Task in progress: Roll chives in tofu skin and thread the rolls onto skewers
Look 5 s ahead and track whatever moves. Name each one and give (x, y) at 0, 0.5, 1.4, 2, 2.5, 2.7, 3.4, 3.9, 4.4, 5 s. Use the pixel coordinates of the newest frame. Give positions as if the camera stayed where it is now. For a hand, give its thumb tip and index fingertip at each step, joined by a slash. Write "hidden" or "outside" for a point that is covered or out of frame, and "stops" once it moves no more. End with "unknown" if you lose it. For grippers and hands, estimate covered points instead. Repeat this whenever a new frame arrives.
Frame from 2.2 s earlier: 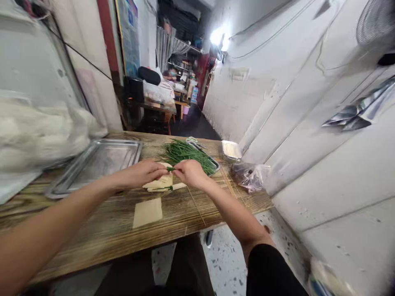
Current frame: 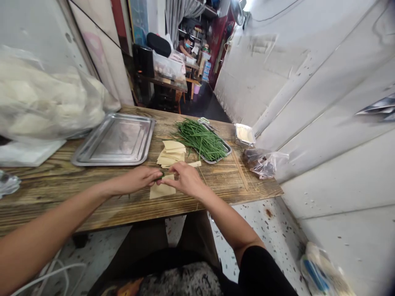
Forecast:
bunch of green chives: (159, 180) (165, 181) (163, 187) (165, 190) (166, 189) (166, 190) (166, 189) (164, 190) hidden hidden
tofu skin sheet: (162, 190) (162, 190) (162, 190) (164, 176) (165, 176) (165, 178) stops
left hand: (168, 176)/(157, 185) (168, 180)/(161, 191) (164, 187)/(162, 187) (156, 194)/(164, 192) (157, 194)/(167, 192) (155, 195)/(165, 193) (157, 195)/(165, 192) (157, 192)/(162, 192) (159, 185)/(160, 188) (157, 193)/(167, 191)
right hand: (157, 183)/(165, 176) (165, 185)/(161, 182) (166, 189)/(165, 192) (169, 192)/(168, 194) (171, 192)/(170, 194) (169, 198)/(170, 193) (168, 193)/(172, 193) (167, 192)/(167, 194) (169, 187)/(169, 190) (168, 186)/(169, 189)

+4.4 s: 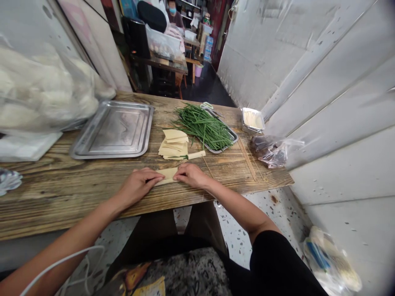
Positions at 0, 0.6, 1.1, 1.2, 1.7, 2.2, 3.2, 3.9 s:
left hand: (162, 177)/(164, 179) (161, 185)/(171, 183) (167, 180)/(170, 182) (166, 180)/(169, 182) (163, 183)/(166, 181) (163, 180)/(165, 182) (156, 184)/(163, 182) (159, 184)/(161, 182)

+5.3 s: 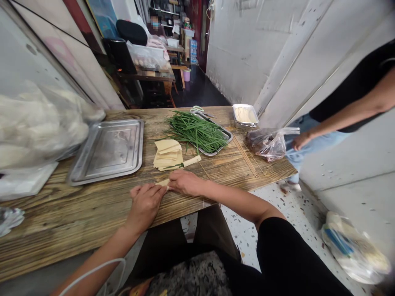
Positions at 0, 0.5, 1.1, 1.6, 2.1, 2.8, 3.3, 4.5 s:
tofu skin chive roll: (192, 161) (192, 161) (192, 161) (192, 161) (192, 161) (192, 161) (186, 185) (170, 200)
bamboo skewer: (205, 172) (205, 172) (205, 172) (205, 172) (205, 172) (204, 167) (191, 206) (177, 212)
left hand: (161, 192)/(168, 190) (164, 191)/(167, 187) (164, 187)/(167, 187) (163, 185)/(167, 187) (164, 186)/(167, 185) (164, 184)/(167, 183) stops
right hand: (166, 190)/(174, 189) (165, 190)/(173, 189) (167, 187)/(171, 187) (165, 187)/(169, 185) (163, 183)/(167, 185) (212, 170)/(210, 171) (203, 204)/(206, 208) (187, 222)/(184, 214)

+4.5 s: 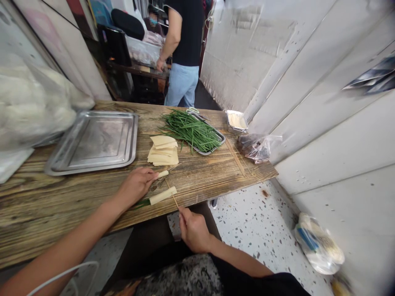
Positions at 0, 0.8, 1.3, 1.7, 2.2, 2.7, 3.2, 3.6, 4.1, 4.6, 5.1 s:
tofu skin sheet: (162, 174) (162, 174) (162, 174) (162, 173) (162, 173) (162, 175) (193, 160) (196, 162) stops
tofu skin chive roll: (162, 196) (162, 195) (161, 194) (160, 191) (159, 181) (163, 181) (194, 164) (199, 164) stops
bamboo skewer: (176, 202) (175, 202) (175, 198) (174, 195) (167, 184) (173, 186) (208, 166) (215, 162) (220, 165) stops
left hand: (159, 176)/(160, 179) (159, 176)/(160, 179) (158, 176)/(161, 179) (158, 177)/(161, 179) (158, 176)/(161, 179) (163, 183)/(161, 172) (190, 170)/(189, 161) (176, 180)/(177, 174) (147, 182)/(150, 185) (148, 182)/(152, 185) (151, 182)/(153, 186)
right hand: (179, 217)/(175, 210) (178, 217)/(174, 209) (177, 215)/(173, 209) (177, 211)/(172, 211) (171, 202)/(171, 200) (174, 197)/(173, 195) (205, 174)/(205, 174) (212, 167)/(214, 168) (209, 139)/(212, 139) (210, 141)/(211, 142) (208, 142)/(210, 142)

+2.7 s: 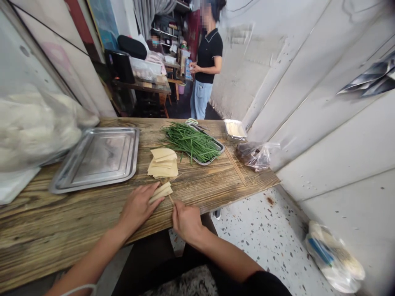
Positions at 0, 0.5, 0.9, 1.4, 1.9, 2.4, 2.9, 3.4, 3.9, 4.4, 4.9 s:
tofu skin sheet: (162, 188) (192, 171) (195, 173) stops
tofu skin chive roll: (162, 194) (194, 175) (198, 175) stops
bamboo skewer: (172, 200) (208, 178) (216, 173) (219, 175) stops
bunch of green chives: hidden hidden hidden hidden hidden hidden (203, 142) (216, 142) (213, 131) (173, 152) (159, 170)
left hand: (163, 196)/(162, 184) (190, 181)/(189, 171) (175, 192)/(177, 186) (147, 196)/(150, 199) (148, 196)/(152, 199) (151, 196)/(152, 200) (150, 196)/(154, 199) (150, 196)/(154, 199) (157, 178)/(160, 178) (197, 137)/(193, 146) (184, 150)/(180, 154)
right hand: (174, 210)/(173, 208) (206, 184)/(205, 184) (212, 177)/(214, 178) (208, 149)/(212, 148) (209, 151)/(210, 151) (207, 152)/(209, 152) (213, 144)/(211, 144) (232, 137)/(227, 137) (232, 129)/(231, 127) (194, 136)/(196, 139) (197, 148)/(192, 127)

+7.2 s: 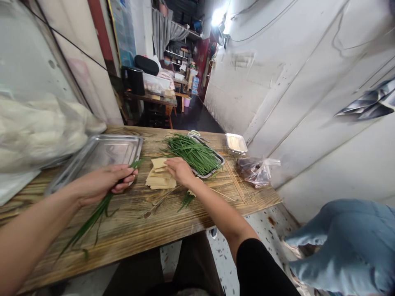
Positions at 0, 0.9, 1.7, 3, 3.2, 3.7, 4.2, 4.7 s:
bunch of green chives: (106, 200) (94, 212) hidden (130, 229) (130, 232) (123, 227) (121, 230) (163, 192)
tofu skin sheet: (160, 163) (159, 162) (157, 215) stops
left hand: (143, 172)/(129, 181) (133, 181)/(124, 187) unknown
right hand: (165, 169)/(161, 166) (166, 161)/(166, 165) (170, 189)/(165, 182) (172, 199)/(164, 181) (170, 200)/(164, 177) (166, 202)/(165, 203) (160, 201)/(164, 202) (161, 193)/(166, 196)

